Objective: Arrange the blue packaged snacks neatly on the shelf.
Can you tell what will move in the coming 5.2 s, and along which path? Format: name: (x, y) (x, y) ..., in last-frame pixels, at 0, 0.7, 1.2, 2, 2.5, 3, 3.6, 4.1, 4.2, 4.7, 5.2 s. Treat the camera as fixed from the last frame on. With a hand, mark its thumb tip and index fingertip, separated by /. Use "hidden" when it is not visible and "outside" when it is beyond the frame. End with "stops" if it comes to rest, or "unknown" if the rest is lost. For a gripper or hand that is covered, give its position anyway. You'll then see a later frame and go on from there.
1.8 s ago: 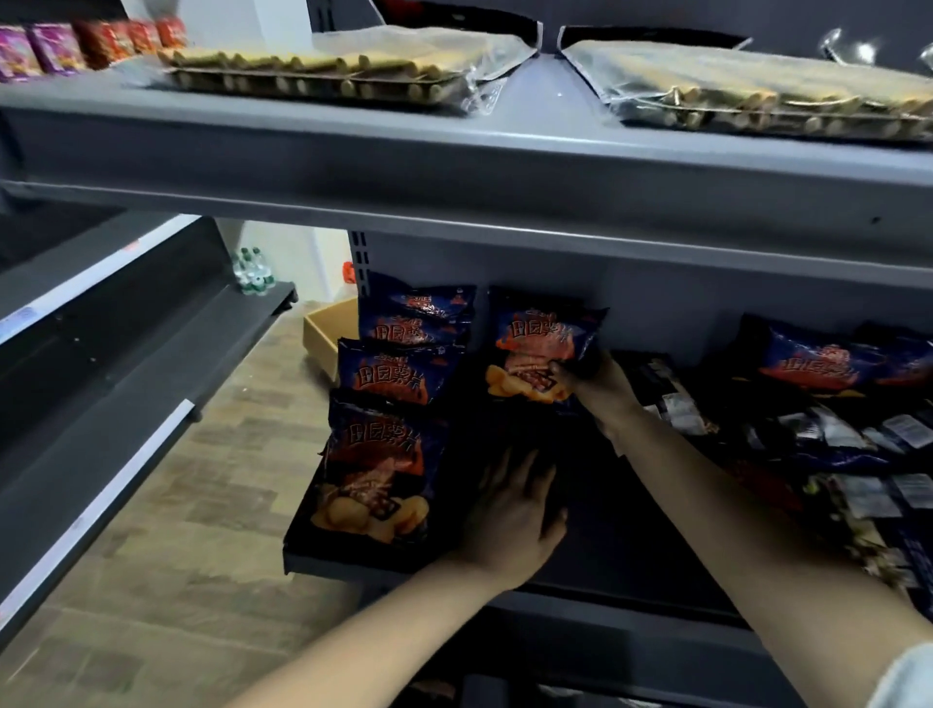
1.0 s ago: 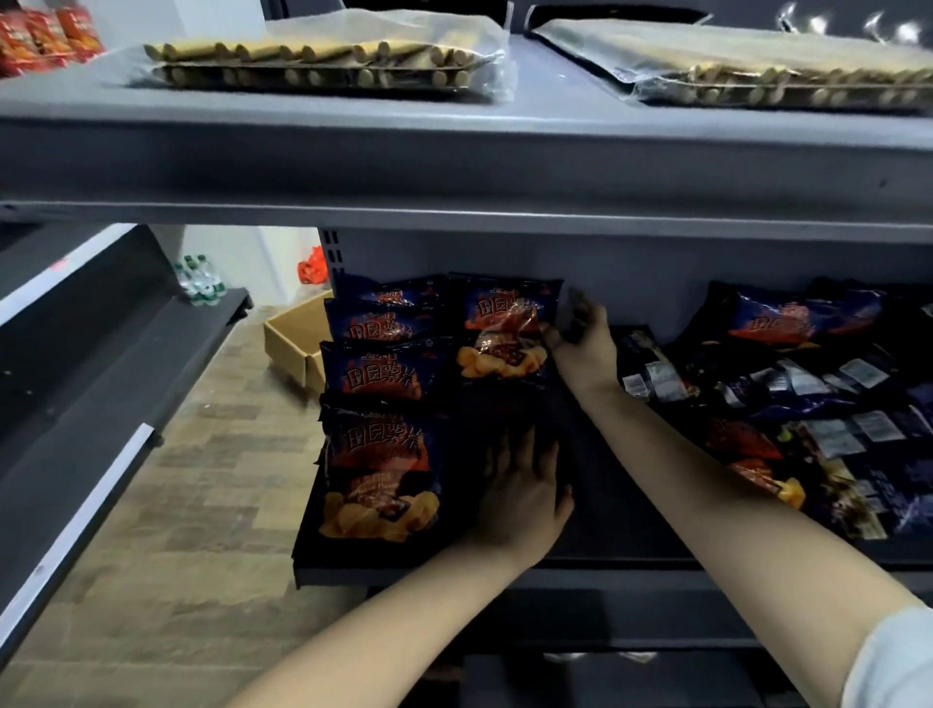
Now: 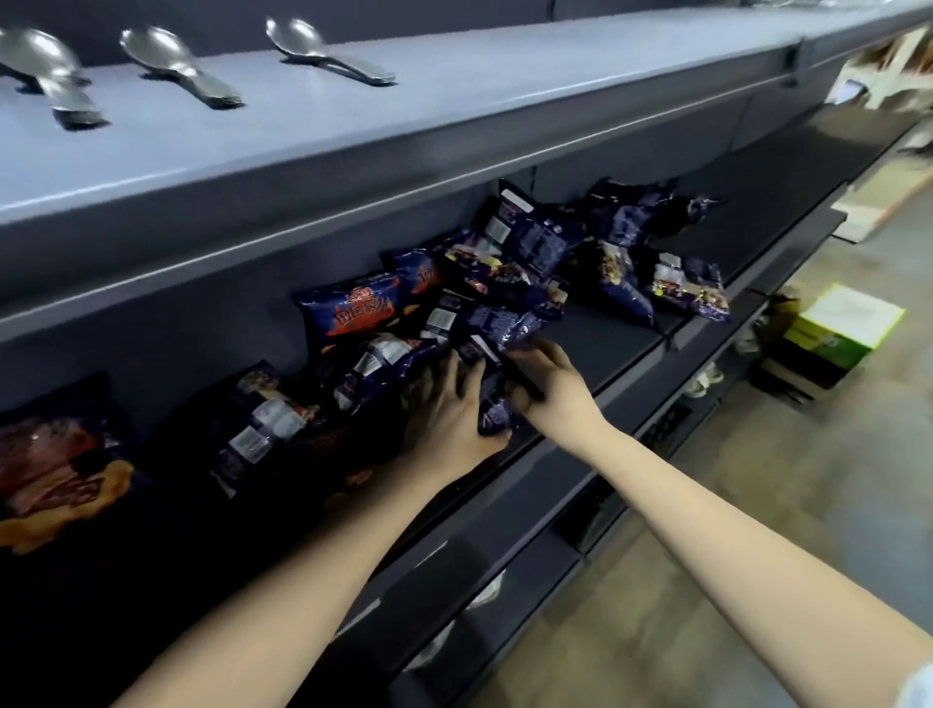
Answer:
blue chip bag: (493, 387) (510, 346) (352, 444) (89, 677) (1, 568) (139, 524) (133, 536) (93, 502) (95, 500) (78, 495) (83, 496)
left hand: (506, 430)/(478, 355) (521, 386)/(482, 310) (331, 426)/(295, 402) (85, 647)/(64, 601) outside (42, 592)/outside (126, 586)/(9, 574) (107, 567)/outside (107, 565)/outside (92, 579)/outside (113, 578)/outside
right hand: (515, 391)/(511, 355) (529, 390)/(512, 320) (366, 363)/(319, 354) (92, 621)/(42, 549) (114, 546)/(117, 525) (173, 548)/(165, 496) (138, 572)/(163, 503) (121, 541)/(159, 442) (135, 538)/(167, 442) (147, 546)/(158, 457) (122, 563)/(154, 463)

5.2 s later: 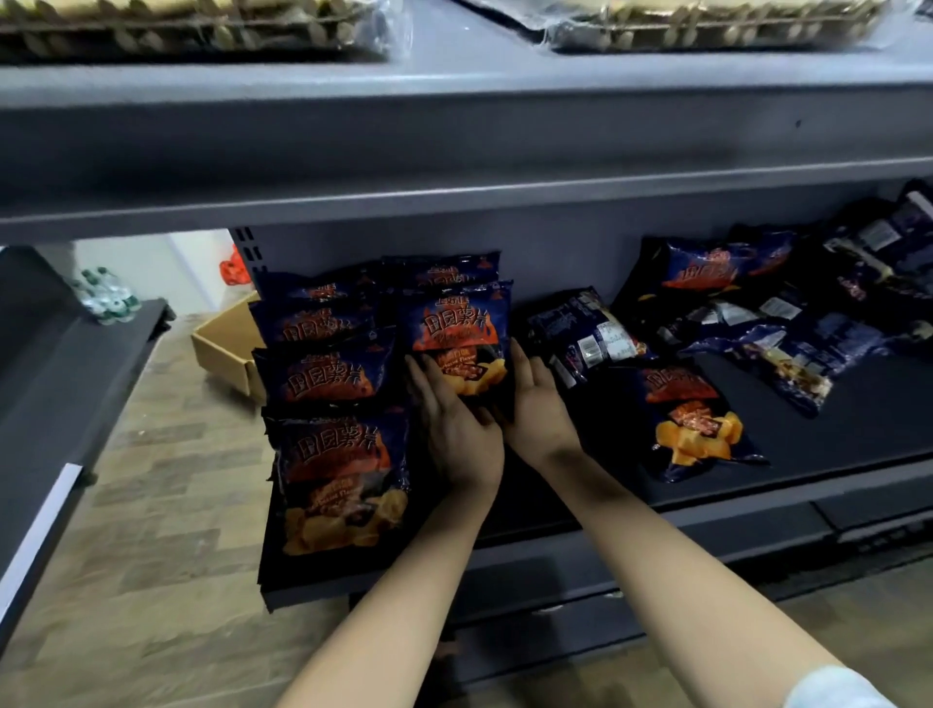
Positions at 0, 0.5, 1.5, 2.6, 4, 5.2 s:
blue chip bag: (824, 331) (824, 331) (810, 330) (800, 340) (780, 299) (473, 385)
left hand: (473, 408)/(424, 356) (541, 376)/(520, 310) (837, 396)/(823, 322) (812, 397)/(810, 343) (796, 325)/(774, 305) (471, 436)/(421, 391)
right hand: (479, 400)/(516, 336) (586, 350)/(578, 290) (864, 395)/(844, 344) (850, 408)/(855, 348) (845, 342)/(822, 333) (525, 413)/(524, 355)

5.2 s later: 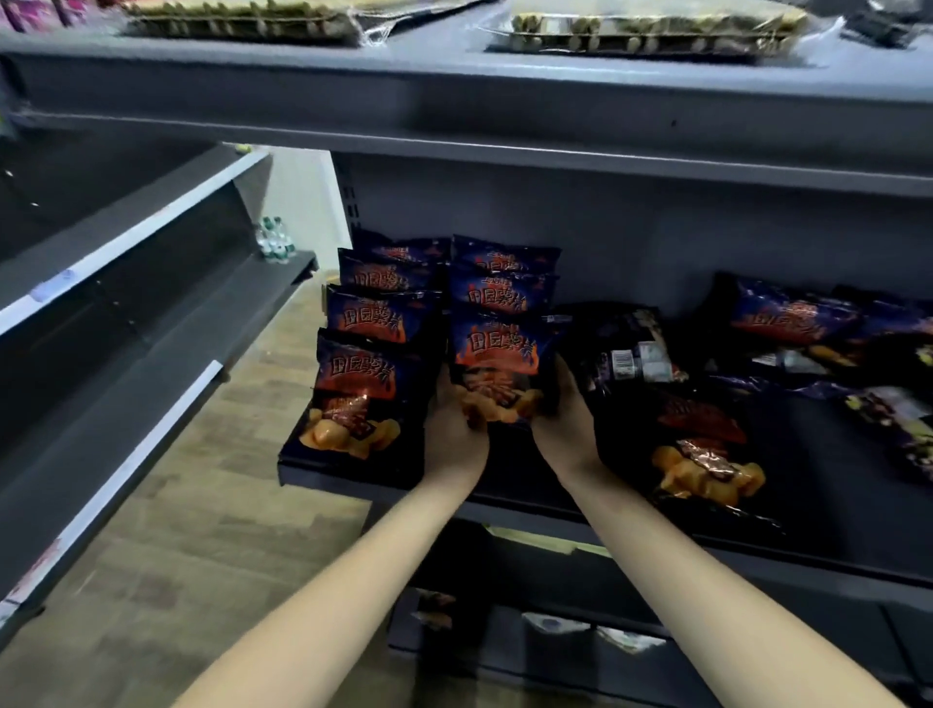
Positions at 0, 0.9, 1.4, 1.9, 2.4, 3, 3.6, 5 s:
blue chip bag: (500, 365) (499, 357) (496, 352) (492, 353) (496, 337) stops
blue chip bag: (703, 455) (703, 455) (703, 455) (703, 455) (703, 455) (713, 445) (700, 450) (492, 390)
left hand: (479, 405)/(447, 354) (488, 414)/(458, 348) (486, 408)/(456, 349) (499, 407)/(492, 335) (689, 421)/(698, 357) (708, 453)/(693, 401) (679, 444)/(642, 383) (471, 421)/(431, 363)
right hand: (533, 399)/(551, 348) (509, 407)/(548, 348) (494, 409)/(505, 350) (535, 403)/(561, 340) (757, 422)/(773, 365) (724, 464)/(736, 419) (721, 478)/(744, 419) (520, 425)/(548, 370)

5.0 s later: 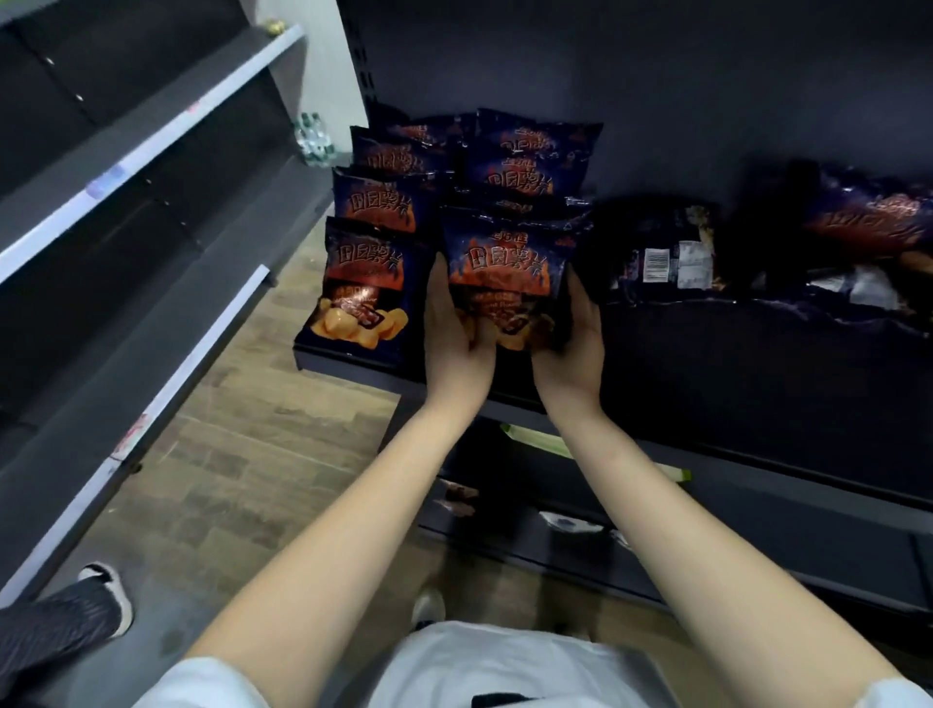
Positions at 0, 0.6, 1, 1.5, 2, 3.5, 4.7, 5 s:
blue chip bag: (504, 285) (501, 287) (499, 283) (498, 285) (486, 297) stops
blue chip bag: (663, 253) (663, 253) (663, 253) (663, 253) (663, 253) (663, 253) (671, 251) (738, 221)
left hand: (479, 316)/(440, 252) (491, 332)/(469, 254) (501, 326)/(486, 261) (497, 331)/(480, 261) (611, 299)/(608, 220) (846, 308)/(863, 218) (642, 309)/(647, 252) (753, 239)/(762, 200)
right hand: (532, 325)/(569, 267) (538, 306)/(554, 290) (538, 308)/(556, 294) (558, 309)/(567, 300) (690, 312)/(698, 284) (929, 329)/outside (658, 307)/(676, 241) (682, 292)/(754, 217)

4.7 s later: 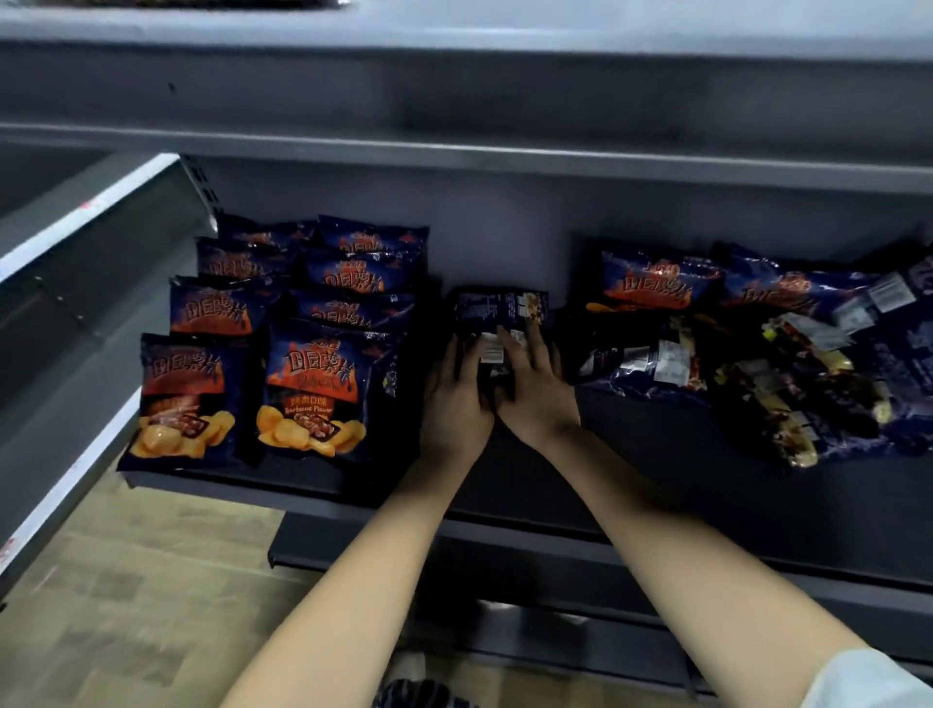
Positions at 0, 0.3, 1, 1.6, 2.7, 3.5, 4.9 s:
blue chip bag: (499, 333) (522, 312) (625, 421) (518, 299) (487, 307) (465, 295) (474, 299)
left hand: (481, 388)/(478, 335) (517, 333)/(528, 296) (618, 375)/(589, 334) (525, 333)/(527, 329) (494, 360)/(429, 304) (491, 384)/(465, 338) (509, 377)/(505, 344)
right hand: (492, 386)/(500, 324) (488, 377)/(543, 306) (679, 405)/(669, 370) (638, 360)/(632, 335) (502, 352)/(550, 289) (459, 334)/(446, 273) (511, 337)/(507, 307)

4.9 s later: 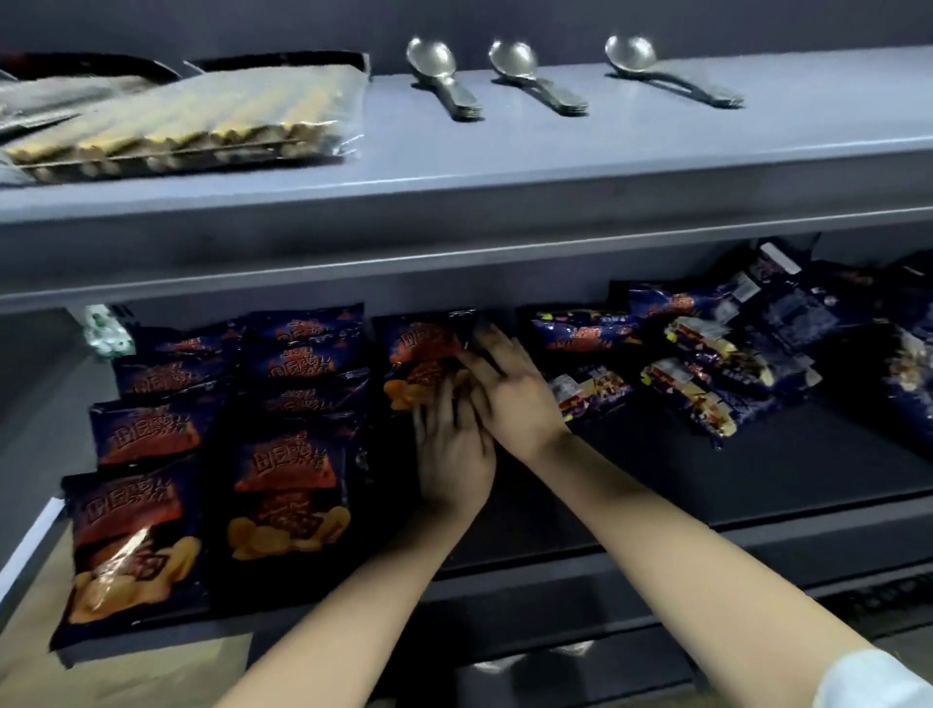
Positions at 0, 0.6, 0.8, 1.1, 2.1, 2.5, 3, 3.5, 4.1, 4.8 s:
blue chip bag: (722, 350) (722, 350) (748, 366) (741, 376) (816, 303) (673, 387) (559, 401) (489, 423) (438, 398) (431, 393)
left hand: (477, 423)/(465, 393) (726, 399)/(727, 331) (731, 421)/(736, 359) (730, 425)/(732, 366) (749, 345)/(667, 306) (653, 376)/(630, 357) (540, 412)/(533, 407) (485, 456)/(428, 417) (436, 439)/(387, 397) (435, 439)/(389, 396)
right hand: (472, 386)/(460, 359) (729, 367)/(736, 303) (744, 403)/(749, 338) (742, 408)/(750, 345) (824, 332)/(815, 296) (737, 379)/(720, 377) (581, 414)/(571, 385) (509, 472)/(510, 382) (462, 435)/(484, 378) (477, 433)/(474, 390)

